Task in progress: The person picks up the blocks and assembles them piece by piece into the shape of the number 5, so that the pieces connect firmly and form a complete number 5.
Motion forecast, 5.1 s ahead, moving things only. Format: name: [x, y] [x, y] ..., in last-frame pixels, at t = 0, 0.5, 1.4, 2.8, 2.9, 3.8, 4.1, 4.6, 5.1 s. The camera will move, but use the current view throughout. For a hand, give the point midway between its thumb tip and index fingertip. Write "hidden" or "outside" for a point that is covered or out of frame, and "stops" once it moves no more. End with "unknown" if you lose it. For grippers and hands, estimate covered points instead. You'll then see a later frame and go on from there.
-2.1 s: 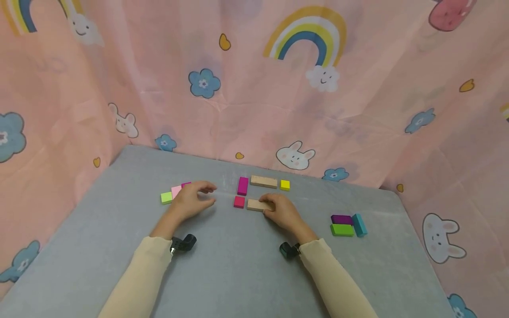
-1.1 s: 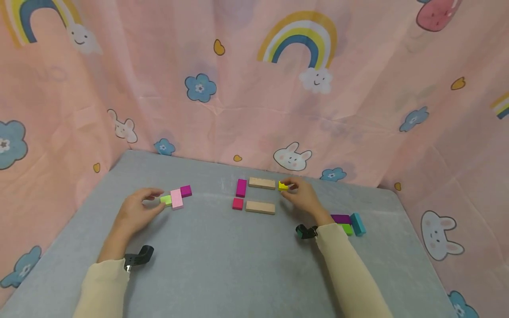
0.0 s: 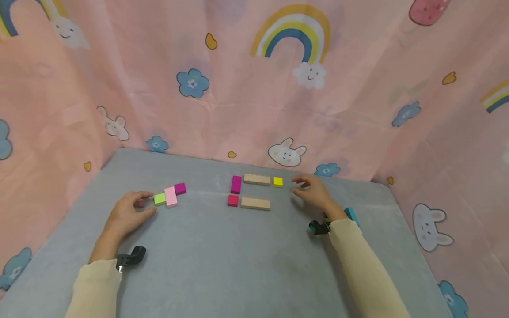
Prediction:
small lime green square block: [160, 200] [160, 200] [160, 199] [192, 186] [200, 186] [256, 195] [270, 198] [274, 203] [279, 205]
left hand: [162, 201] [163, 202] [165, 200] [197, 188] [205, 188] [260, 196] [274, 200] [279, 202] [283, 204]
right hand: [299, 185] [320, 189] [352, 205] [355, 213] stops

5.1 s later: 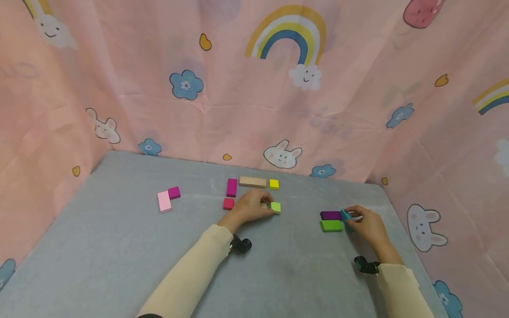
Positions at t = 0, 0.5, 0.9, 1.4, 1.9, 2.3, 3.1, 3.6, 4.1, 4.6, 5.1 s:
teal rectangular block: [347, 217] [347, 217] [347, 217] [347, 217] [347, 217] [347, 217] [333, 212] [304, 222] [283, 232] [276, 235] [275, 236]
left hand: [280, 206] [280, 209] [280, 211] [279, 214] [279, 214] [279, 214] [260, 198] [247, 191] [239, 189] stops
right hand: [352, 215] [352, 215] [352, 215] [352, 214] [352, 215] [352, 214] [341, 207] [314, 217] [293, 226] [286, 229] [285, 230]

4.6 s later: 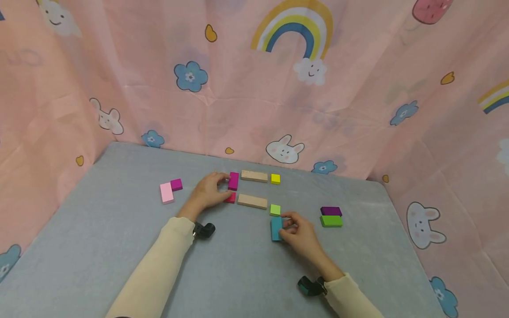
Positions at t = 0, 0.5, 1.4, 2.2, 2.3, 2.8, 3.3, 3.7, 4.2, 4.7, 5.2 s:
right hand: [287, 223] [286, 225] [285, 227] [281, 226] [280, 227] [284, 226] [317, 217] [332, 218] stops

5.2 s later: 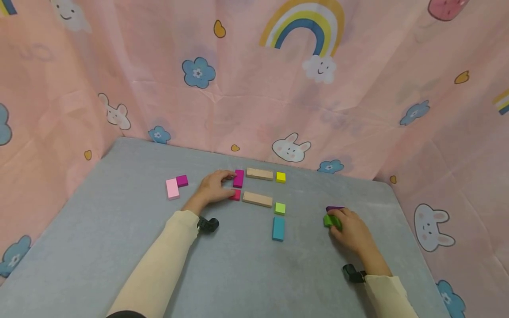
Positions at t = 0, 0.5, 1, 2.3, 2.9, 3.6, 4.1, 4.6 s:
green rectangular block: [332, 221] [326, 221] [315, 221] [279, 245] [266, 251] stops
right hand: [337, 220] [329, 220] [317, 221] [281, 245] [267, 251] [265, 251] [279, 246] [279, 250]

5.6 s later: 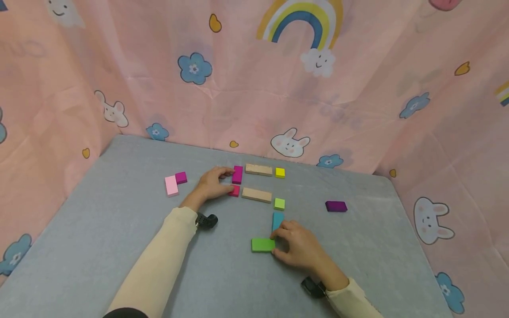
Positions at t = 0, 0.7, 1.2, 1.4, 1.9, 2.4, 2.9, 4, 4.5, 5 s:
light pink rectangular block: [171, 185] [171, 185] [171, 185] [171, 185] [171, 185] [169, 185] [170, 187] [224, 225] [232, 241] [235, 244]
left hand: [242, 179] [229, 171] [194, 177] [185, 180] [179, 185] [176, 187] [179, 189] [228, 225] [237, 239] [238, 243]

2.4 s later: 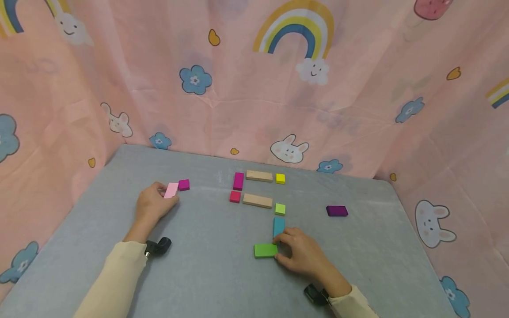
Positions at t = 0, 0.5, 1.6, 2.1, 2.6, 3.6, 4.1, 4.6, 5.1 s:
light pink rectangular block: [171, 191] [172, 192] [224, 229] [233, 245] [235, 248] stops
left hand: [178, 193] [181, 195] [229, 230] [238, 243] [239, 247] [240, 249] [240, 249] [240, 249] [240, 244]
right hand: [281, 249] [281, 249] [282, 249] [282, 248] [281, 248] [290, 237] [317, 215] [336, 209] [342, 210]

